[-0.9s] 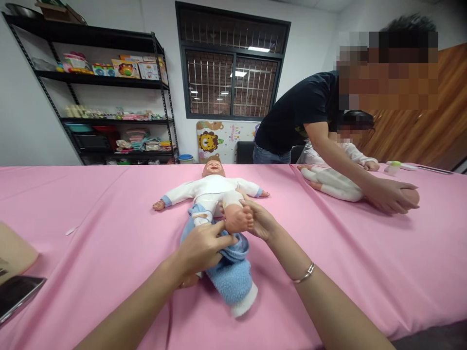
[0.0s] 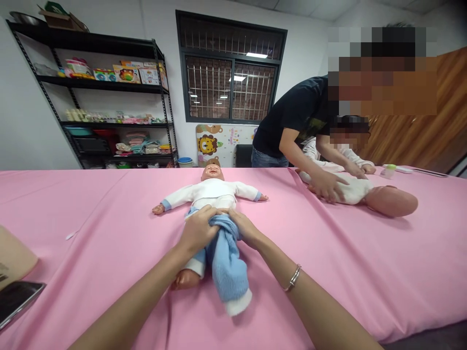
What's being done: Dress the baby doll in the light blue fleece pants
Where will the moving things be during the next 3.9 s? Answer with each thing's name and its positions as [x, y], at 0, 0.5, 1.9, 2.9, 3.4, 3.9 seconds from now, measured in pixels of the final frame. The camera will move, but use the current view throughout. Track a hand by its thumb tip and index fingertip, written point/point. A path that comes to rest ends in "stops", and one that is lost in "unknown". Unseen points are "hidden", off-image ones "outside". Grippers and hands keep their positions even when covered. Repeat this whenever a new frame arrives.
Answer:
light blue fleece pants: [220, 247] [222, 242] [219, 240] [227, 238] [219, 232] [223, 231]
left hand: [217, 222]/[223, 220] [219, 217]/[221, 213] [216, 214]/[217, 211] [234, 233]/[222, 223] [218, 217]/[216, 213] [223, 236]/[223, 214]
right hand: [226, 210]/[217, 211] [233, 233]/[225, 218] [237, 232]/[236, 227] [234, 220]/[228, 216] [235, 219]/[234, 220] [237, 214]/[234, 207]

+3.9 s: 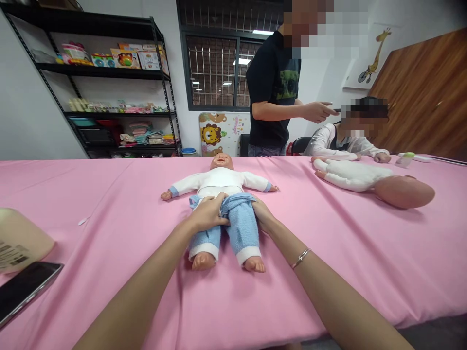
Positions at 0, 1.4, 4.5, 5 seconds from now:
baby doll in white top with blue cuffs: [221, 188] [221, 195] [227, 204] [228, 206]
light blue fleece pants: [229, 219] [222, 224] [232, 230] [231, 230]
left hand: [229, 223]/[230, 201] [211, 198]/[212, 192] [200, 188]/[200, 196] [197, 189]/[195, 184]
right hand: [243, 202]/[240, 195] [239, 206]/[236, 207] [255, 188]/[252, 189] [255, 195]/[256, 194]

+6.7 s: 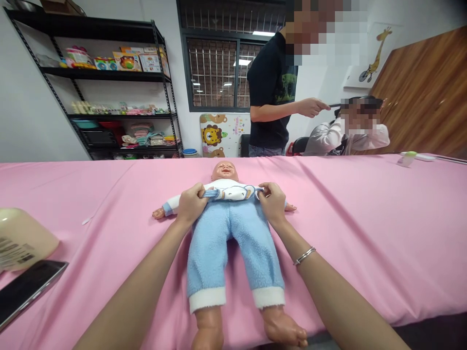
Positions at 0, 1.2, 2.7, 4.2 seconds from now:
light blue fleece pants: [231, 230] [232, 231] [231, 247] [237, 235]
left hand: [209, 193]/[198, 200] [202, 189]/[202, 187] [213, 200]/[208, 187] [158, 204]/[149, 197]
right hand: [261, 192]/[259, 188] [260, 192]/[260, 191] [190, 172]/[189, 164] [216, 171]/[222, 175]

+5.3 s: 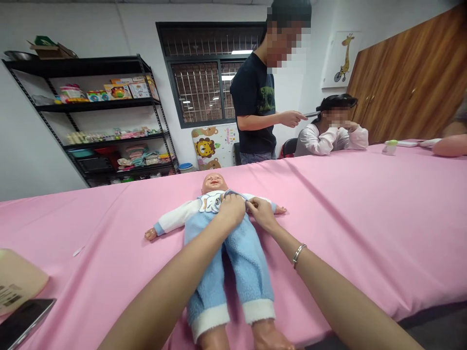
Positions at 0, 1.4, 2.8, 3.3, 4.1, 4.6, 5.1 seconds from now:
light blue fleece pants: [226, 245] [227, 249] [223, 255] [226, 249] [224, 249] [229, 244] [222, 244]
left hand: [241, 203]/[243, 202] [242, 202]/[242, 187] [238, 193]/[235, 187] [206, 197]/[205, 210] [197, 215]/[197, 226] [200, 218]/[199, 226] [196, 213]/[200, 208]
right hand: [249, 203]/[247, 205] [247, 197]/[241, 193] unknown

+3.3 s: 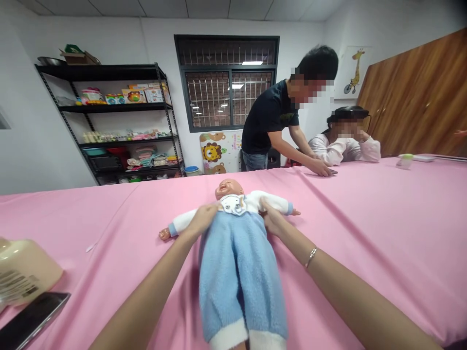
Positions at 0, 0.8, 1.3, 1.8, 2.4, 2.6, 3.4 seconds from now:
left hand: [220, 201]/[217, 214] [209, 218]/[208, 229] [212, 221]/[209, 229] [209, 216]/[211, 211] [210, 220]/[203, 229] [200, 210]/[202, 216] [203, 220]/[203, 219]
right hand: [259, 197]/[252, 205] [253, 217]/[256, 226] [253, 215]/[258, 222] [252, 211]/[251, 210] [254, 212]/[256, 217] [255, 210]/[257, 215] [233, 235]/[236, 236]

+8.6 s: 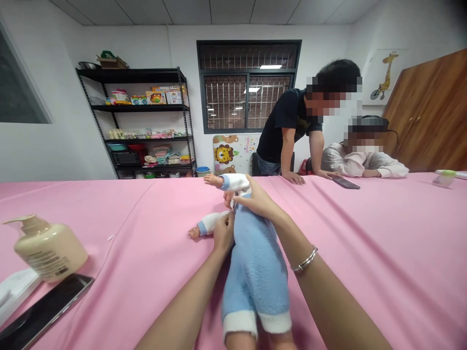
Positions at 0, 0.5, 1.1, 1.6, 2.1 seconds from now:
baby doll in white top with blue cuffs: hidden [252, 219] [234, 216] stops
light blue fleece pants: hidden [262, 256] [235, 245] stops

